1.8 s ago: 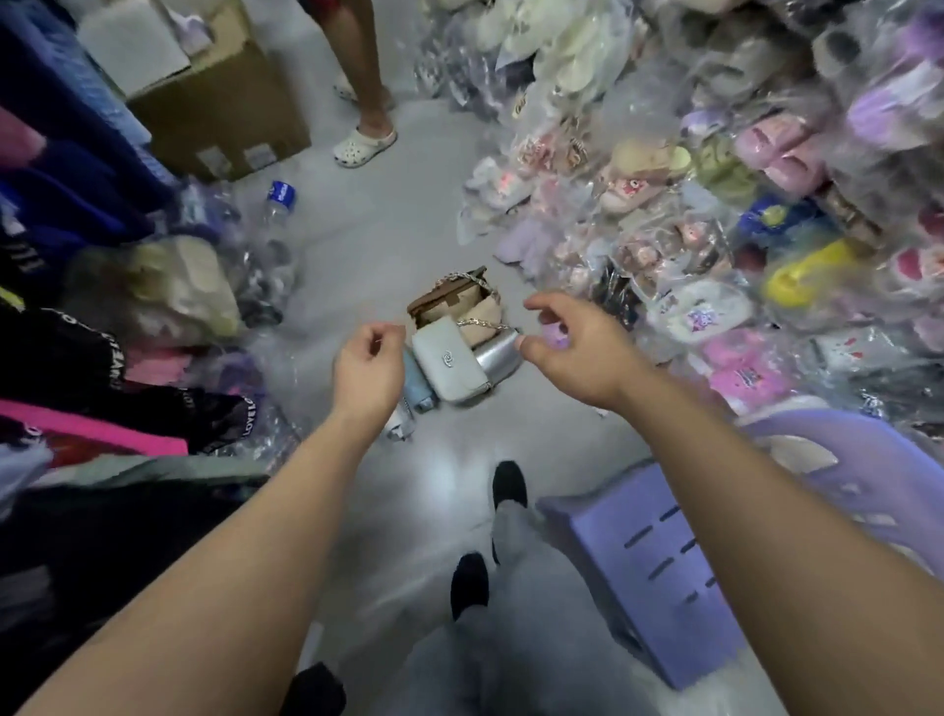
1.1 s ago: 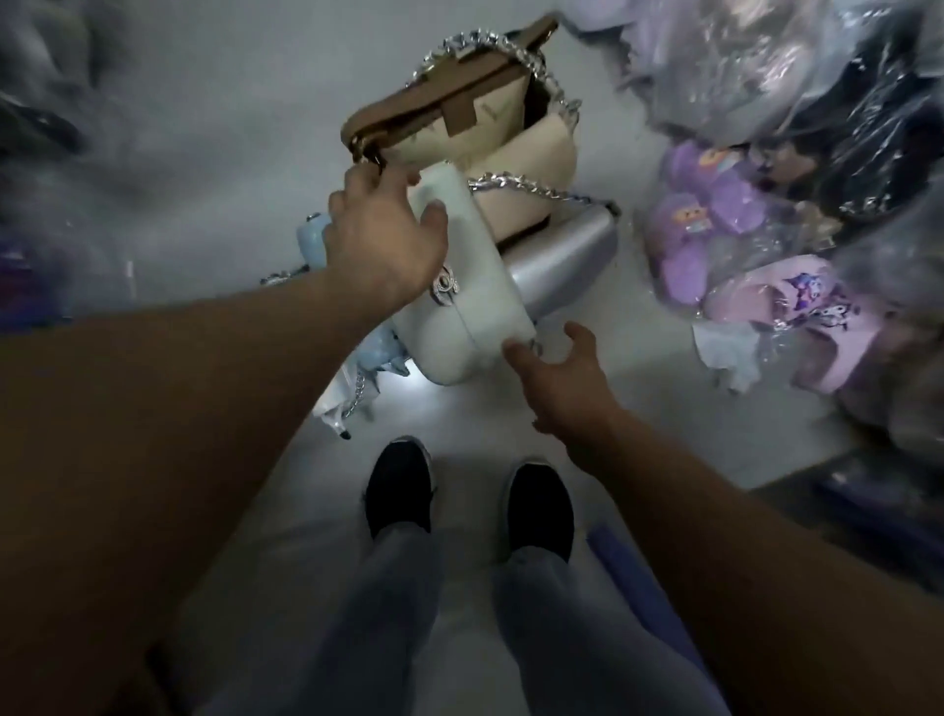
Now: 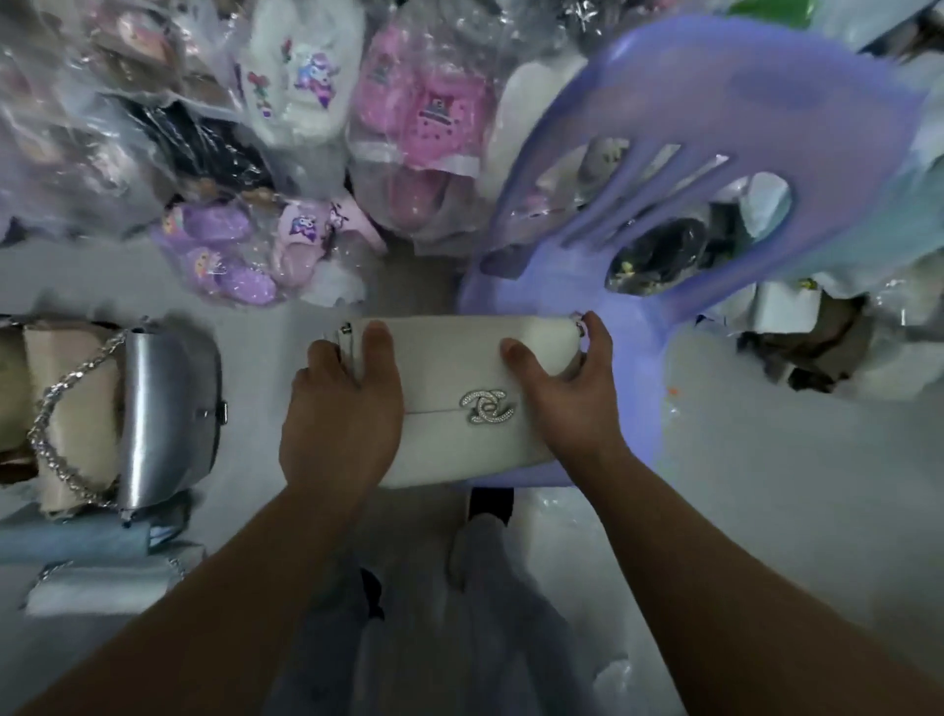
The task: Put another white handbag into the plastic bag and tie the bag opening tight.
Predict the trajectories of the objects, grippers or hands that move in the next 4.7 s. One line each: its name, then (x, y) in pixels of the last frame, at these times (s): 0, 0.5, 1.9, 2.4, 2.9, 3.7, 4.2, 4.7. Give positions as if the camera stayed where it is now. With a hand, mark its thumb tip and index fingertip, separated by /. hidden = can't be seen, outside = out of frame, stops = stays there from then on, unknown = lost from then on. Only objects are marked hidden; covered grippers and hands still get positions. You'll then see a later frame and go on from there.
off-white handbag with interlocking silver clasp: (460, 396) (565, 381) (538, 376) stops
clear plastic bag: hidden (660, 416) (660, 416) (660, 416) (658, 447) (819, 417) (613, 310) (560, 354)
left hand: (368, 328)/(360, 356) (556, 335)/(505, 343) (702, 487)/(685, 471) (599, 490)/(587, 486) (614, 477)/(603, 474) (767, 402)/(779, 379) (571, 338)/(547, 316) (497, 393)/(473, 344)
right hand: (506, 339)/(578, 308) (611, 354)/(651, 337) (705, 487)/(698, 486) (617, 463)/(613, 465) (640, 485)/(637, 477) (790, 443)/(771, 461) (633, 345)/(642, 332) (570, 410)/(565, 380)

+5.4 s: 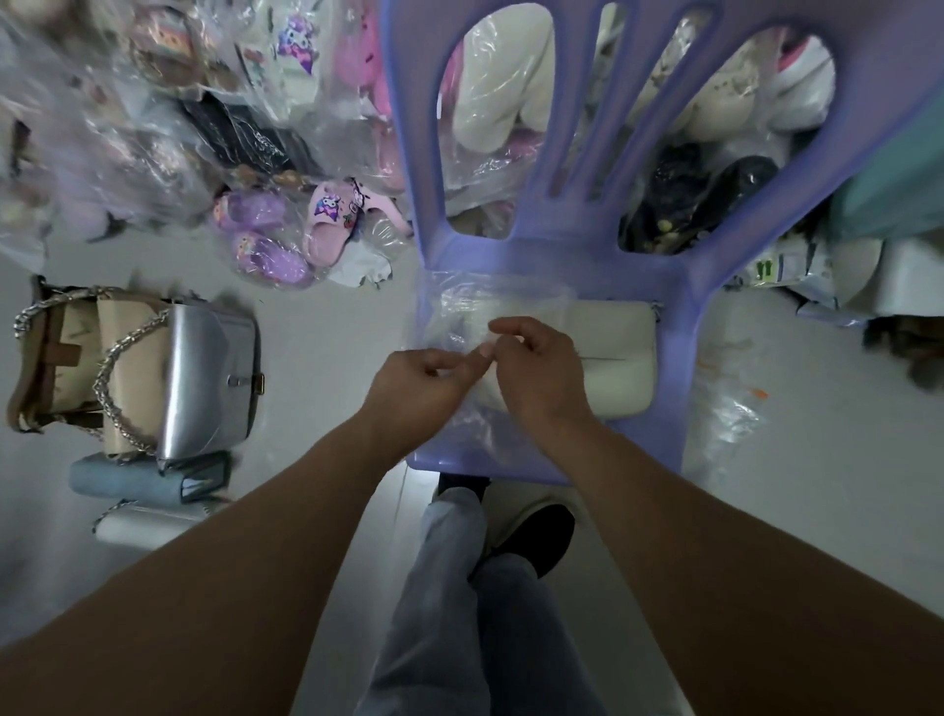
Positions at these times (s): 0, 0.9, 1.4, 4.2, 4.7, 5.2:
off-white handbag with interlocking silver clasp: (575, 359) (550, 371) (573, 354) (584, 309) (560, 340) (555, 340)
clear plastic bag: (487, 347) (322, 351) (373, 320) (529, 275) (492, 283) (498, 274)
left hand: (490, 349)/(476, 378) (218, 338)/(218, 348) (278, 283)/(277, 305) (516, 335)/(536, 331) (474, 350)/(480, 346) unknown
right hand: (507, 338)/(487, 327) (486, 346)/(488, 279) (538, 341)/(536, 277) (657, 315)/(646, 304) (639, 353)/(627, 348) (645, 303)/(605, 316)

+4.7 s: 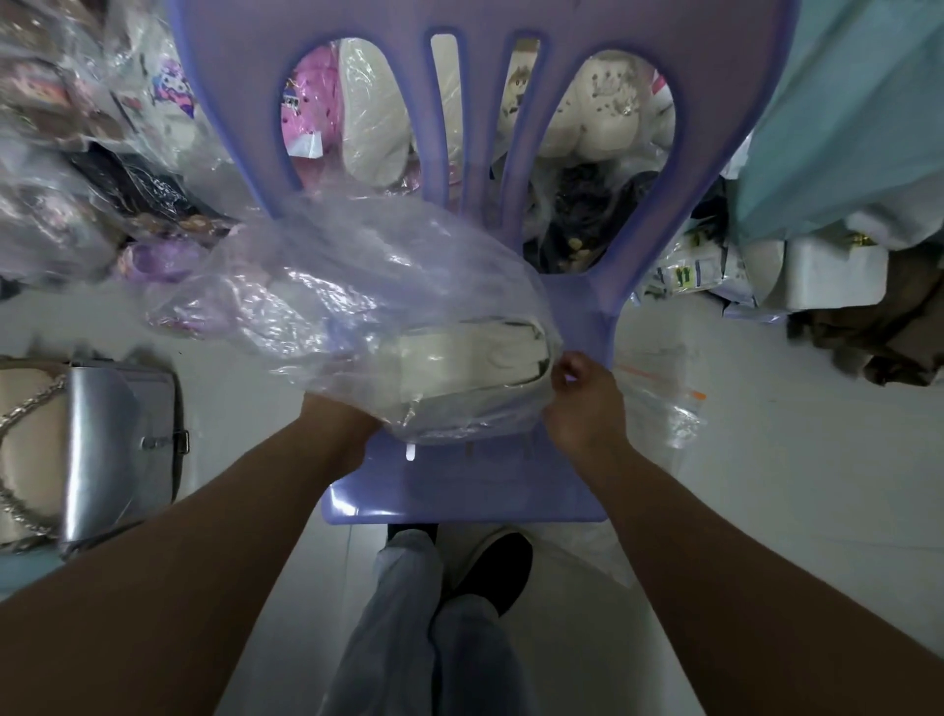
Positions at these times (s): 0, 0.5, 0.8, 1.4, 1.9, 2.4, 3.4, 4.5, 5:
off-white handbag with interlocking silver clasp: (465, 372) (457, 373) (464, 379) (462, 374) (459, 363) (452, 361) (456, 370) (479, 236) (483, 219)
clear plastic bag: (398, 317) (403, 308) (407, 342) (458, 338) (471, 337) (474, 362) (473, 360) (466, 255) (490, 170)
right hand: (550, 376)/(537, 372) (542, 326)/(507, 342) (560, 317)/(513, 329) (545, 343)/(521, 341) (553, 334)/(543, 326) (535, 409)/(549, 387) (466, 414)/(512, 337) (598, 194)/(577, 205) (620, 205)/(638, 142)

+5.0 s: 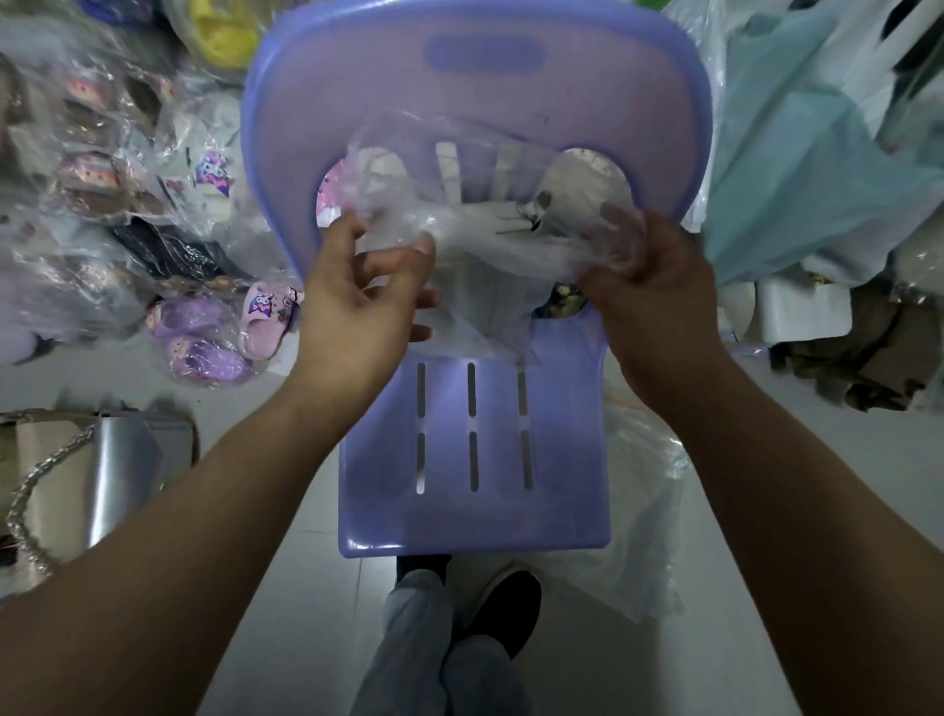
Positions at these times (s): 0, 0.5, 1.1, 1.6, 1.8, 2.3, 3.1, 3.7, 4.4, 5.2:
off-white handbag with interlocking silver clasp: (479, 281) (463, 306) (492, 298) (488, 327) (499, 323) (509, 325) (499, 340) (476, 327) (474, 339) (482, 330)
clear plastic bag: (484, 244) (492, 228) (496, 234) (499, 273) (502, 283) (510, 300) (499, 331) (478, 308) (474, 321) (482, 317)
left hand: (410, 223)/(398, 218) (354, 175)/(343, 209) (340, 143)/(379, 123) (426, 171)/(421, 180) (449, 205)/(469, 233) (419, 222)/(457, 251) (484, 249)/(507, 204) (457, 253)/(473, 219) (472, 231)/(459, 204) (421, 236)/(392, 204)
right hand: (590, 266)/(601, 217) (708, 147)/(691, 211) (594, 176)/(574, 201) (611, 190)/(595, 186) (609, 175)/(601, 195) (553, 206)/(565, 216) (452, 152)/(444, 220) (463, 236)/(451, 201) (488, 227)/(500, 212) (522, 293)/(542, 310)

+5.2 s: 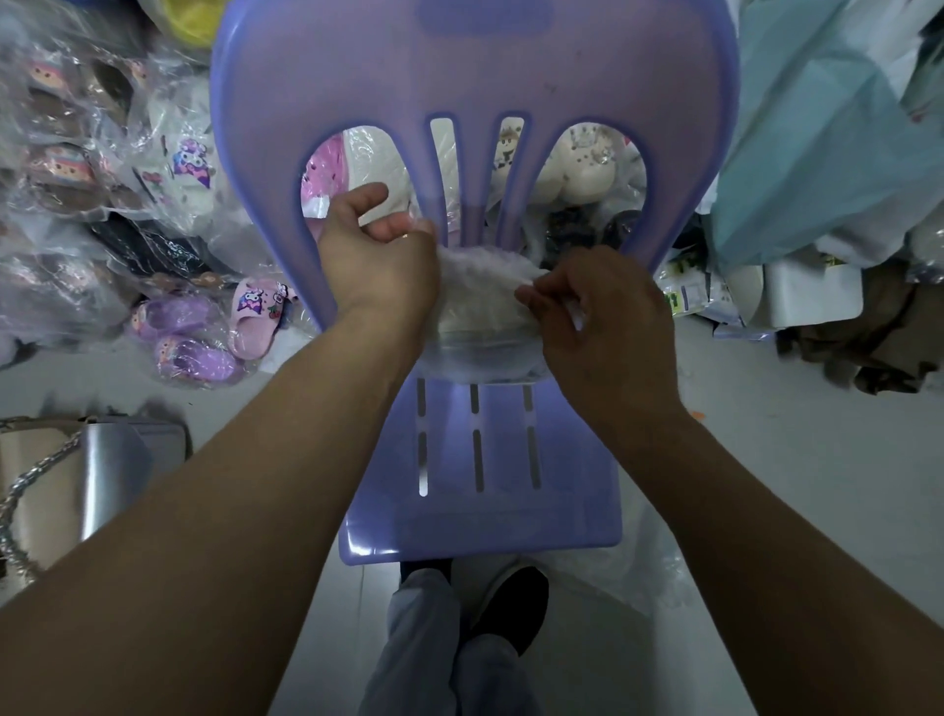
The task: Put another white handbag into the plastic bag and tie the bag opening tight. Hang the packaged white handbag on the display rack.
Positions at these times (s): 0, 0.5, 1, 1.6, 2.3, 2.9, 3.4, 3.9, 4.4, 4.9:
off-white handbag with interlocking silver clasp: (487, 325) (508, 331) (531, 447) outside hidden hidden hidden hidden hidden hidden
clear plastic bag: (487, 310) (508, 321) (535, 427) outside hidden hidden hidden hidden hidden hidden
left hand: (417, 223)/(385, 189) (446, 238)/(439, 234) (468, 351)/(480, 385) outside/(873, 68) unknown
right hand: (531, 284)/(552, 301) (554, 302)/(580, 322) (559, 415)/(581, 408) outside unknown

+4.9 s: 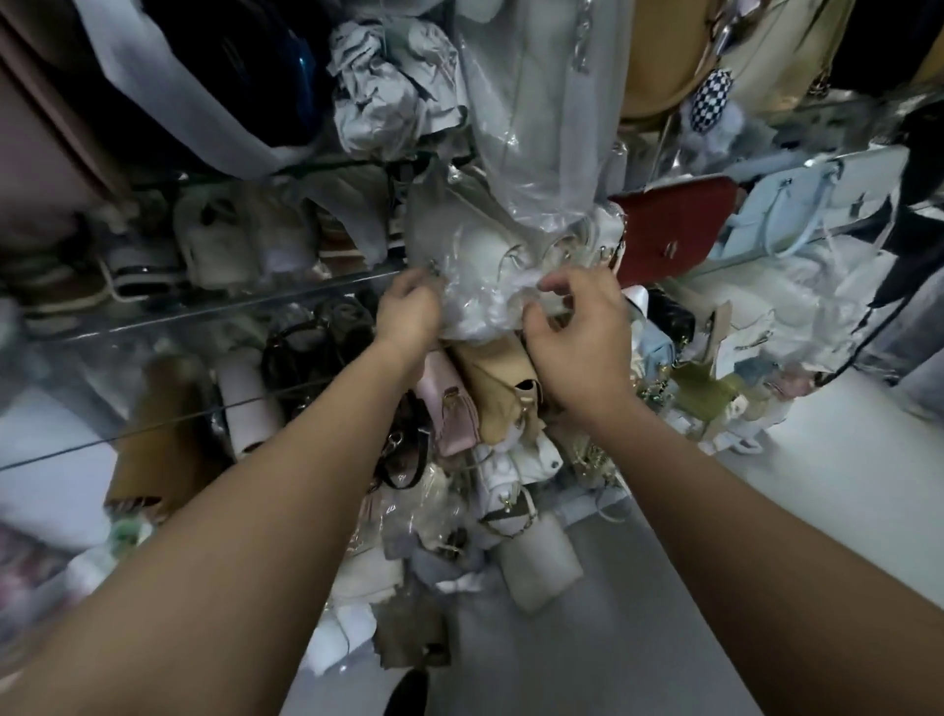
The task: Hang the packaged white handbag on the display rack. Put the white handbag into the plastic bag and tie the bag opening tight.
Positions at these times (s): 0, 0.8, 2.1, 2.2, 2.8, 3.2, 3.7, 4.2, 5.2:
left hand: (440, 288)/(440, 274) outside unknown
right hand: (528, 302)/(536, 284) outside unknown

